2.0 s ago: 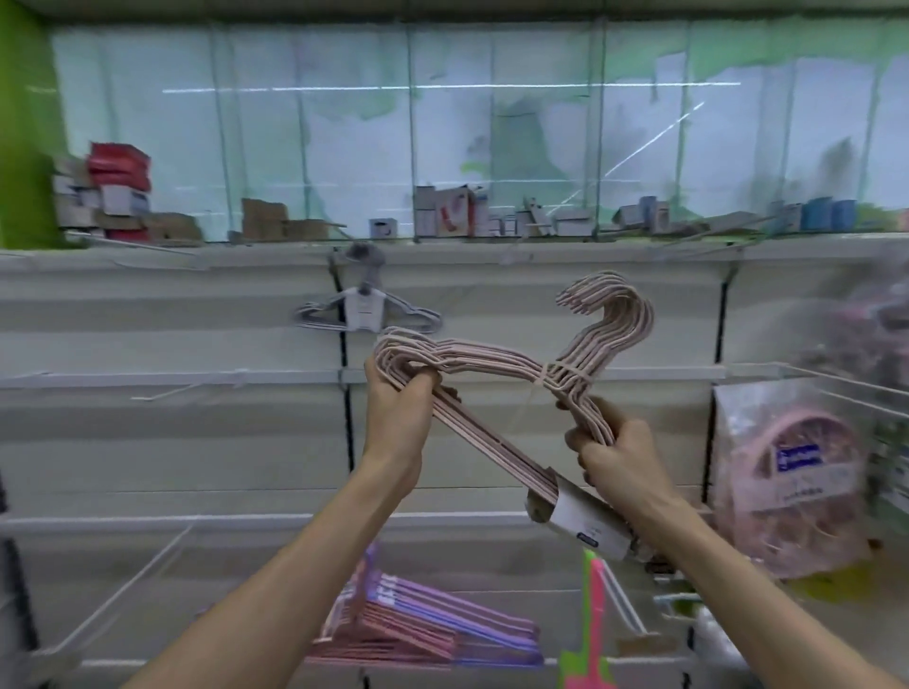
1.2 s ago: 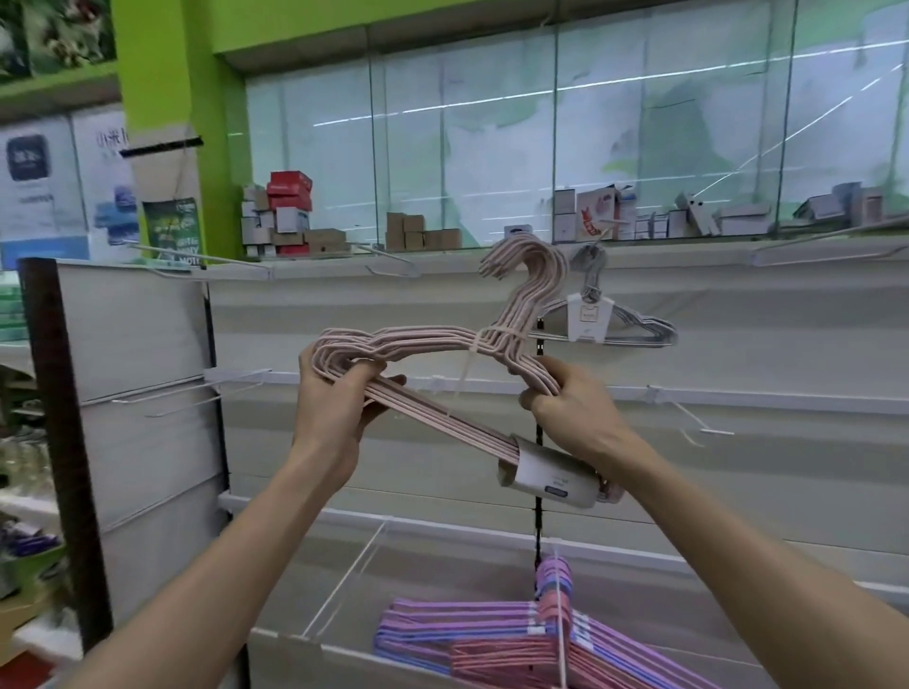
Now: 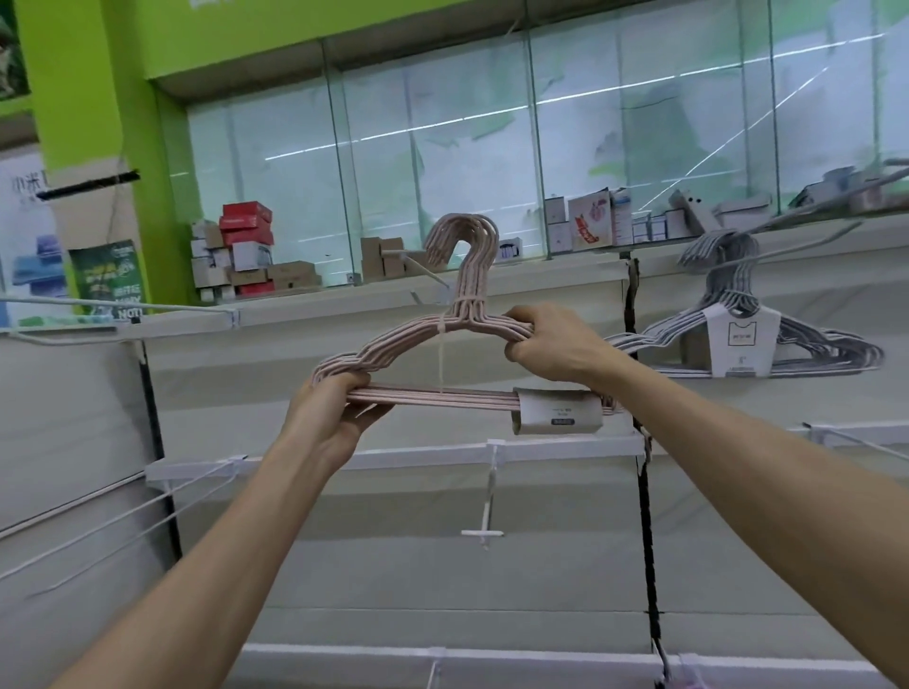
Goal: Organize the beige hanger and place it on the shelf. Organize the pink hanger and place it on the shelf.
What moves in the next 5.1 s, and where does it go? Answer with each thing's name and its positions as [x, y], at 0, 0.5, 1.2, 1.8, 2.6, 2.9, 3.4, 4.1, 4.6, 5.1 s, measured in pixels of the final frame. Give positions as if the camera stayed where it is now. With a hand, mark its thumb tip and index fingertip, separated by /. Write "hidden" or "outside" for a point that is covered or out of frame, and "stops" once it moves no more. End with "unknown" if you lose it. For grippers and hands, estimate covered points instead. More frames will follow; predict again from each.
beige hanger bundle: [462, 341] [445, 341] [447, 356] [431, 362] [545, 410] hidden hidden hidden hidden hidden
left hand: [371, 384]/[367, 367] [373, 383]/[370, 368] [390, 397]/[386, 384] [378, 386]/[380, 375] outside unknown
right hand: [512, 347]/[494, 335] [493, 344]/[479, 338] [493, 360]/[479, 357] [479, 357]/[487, 332] outside unknown

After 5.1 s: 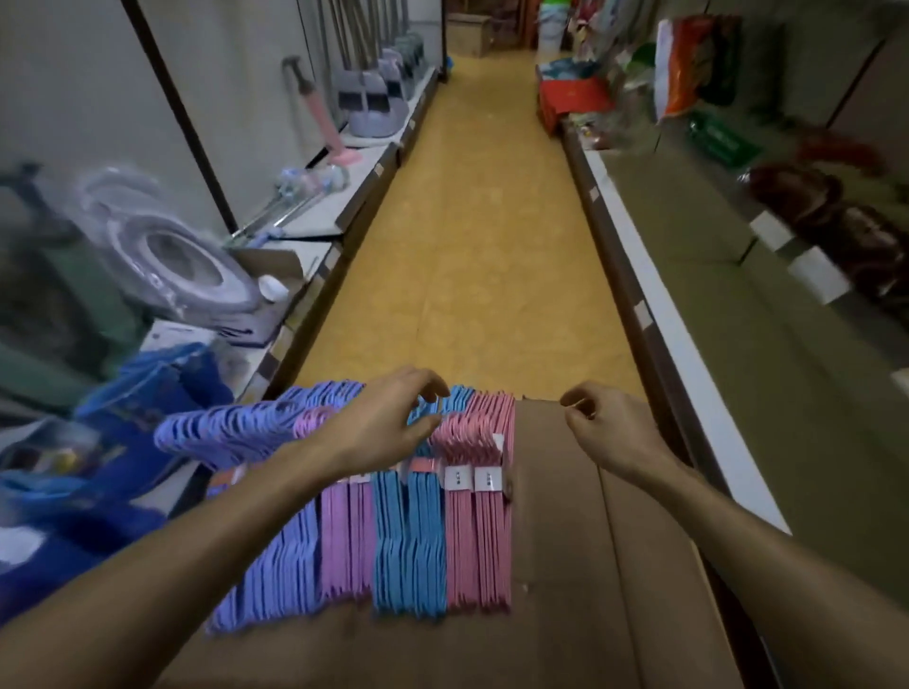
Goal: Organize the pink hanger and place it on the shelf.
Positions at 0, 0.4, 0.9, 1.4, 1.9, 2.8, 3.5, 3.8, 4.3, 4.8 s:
pink hanger bundle: [476, 490] [476, 490] [475, 501] [521, 510] [531, 508] [555, 481] [540, 476] [525, 469] [599, 10] hidden
left hand: [445, 412]/[446, 387] [454, 463]/[463, 420] [448, 464]/[469, 417] [501, 462]/[535, 438] [523, 464]/[559, 439] [495, 477]/[494, 456] [477, 419]/[477, 429] [446, 416]/[440, 431] outside unknown
right hand: [567, 405]/[561, 394] [514, 512]/[522, 501] [461, 540]/[469, 529] [508, 545]/[516, 534] [499, 535]/[560, 508] [568, 522]/[601, 483] [580, 542]/[570, 500] [580, 510]/[566, 481] [842, 53]/outside unknown

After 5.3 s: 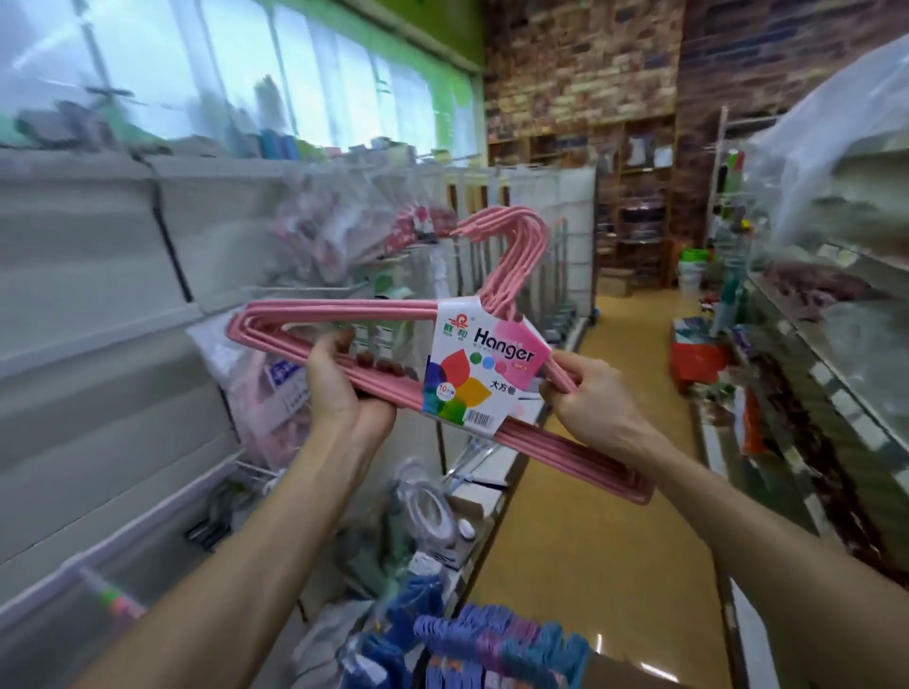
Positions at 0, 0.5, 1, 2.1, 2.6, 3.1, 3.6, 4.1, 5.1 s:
pink hanger bundle: [476, 367] [270, 469] hidden hidden hidden hidden hidden hidden hidden
left hand: [361, 332]/[359, 342] [24, 469]/[22, 491] unknown
right hand: [548, 385]/[528, 376] [376, 448]/[354, 443] outside unknown

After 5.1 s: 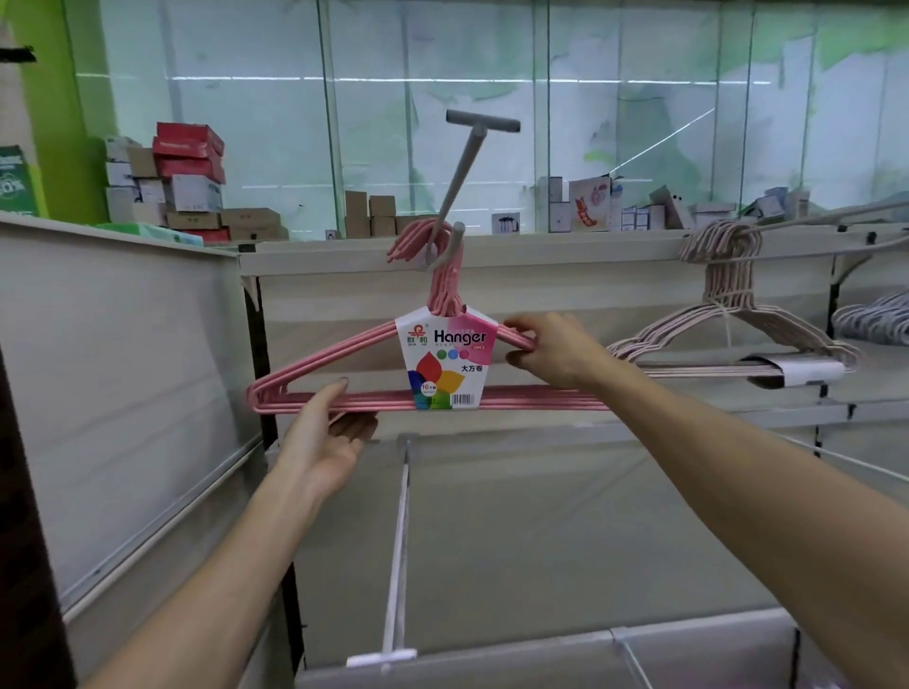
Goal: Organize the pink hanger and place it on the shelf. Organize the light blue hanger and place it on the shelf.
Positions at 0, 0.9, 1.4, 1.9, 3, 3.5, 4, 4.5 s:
pink hanger bundle: [443, 358] [859, 463] hidden hidden hidden hidden hidden hidden
left hand: [356, 385]/[356, 386] outside unknown
right hand: [510, 358]/[503, 330] outside unknown

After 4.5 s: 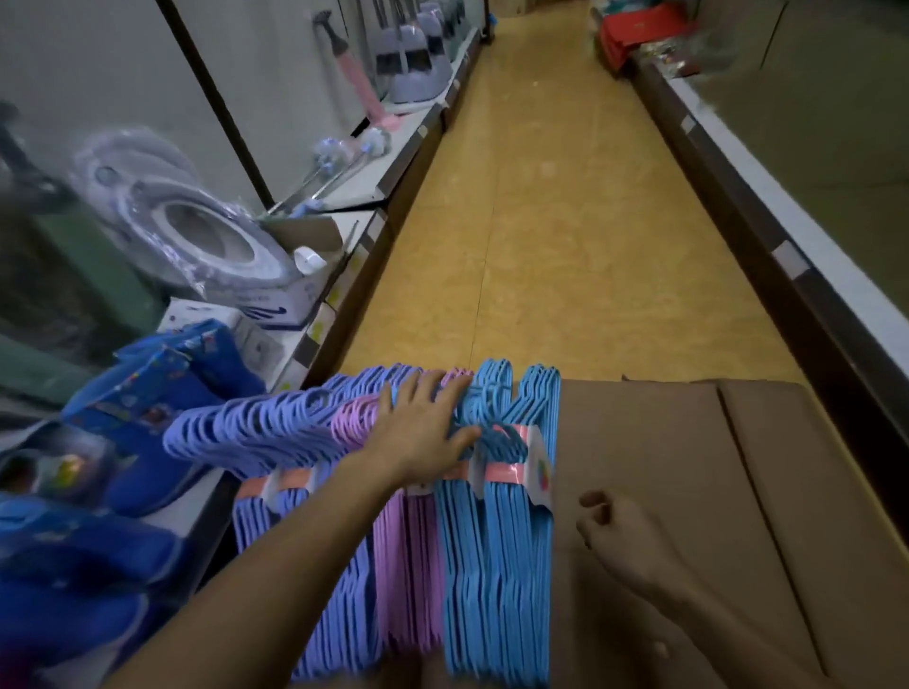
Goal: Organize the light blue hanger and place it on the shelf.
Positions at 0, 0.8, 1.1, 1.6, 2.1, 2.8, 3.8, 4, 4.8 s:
light blue hanger bundle: [497, 497] [514, 503] [516, 502] [548, 492] [602, 467] [575, 452] hidden hidden hidden
left hand: [479, 422]/[467, 370] [561, 417]/[539, 370] [566, 412]/[539, 372] [537, 390]/[532, 359] [510, 416]/[494, 414] [491, 384]/[496, 405] unknown
right hand: [589, 518]/[578, 510] [462, 545]/[569, 506] [460, 530]/[569, 514] [498, 517]/[591, 514] [619, 537]/[640, 524] [650, 545]/[653, 513] unknown

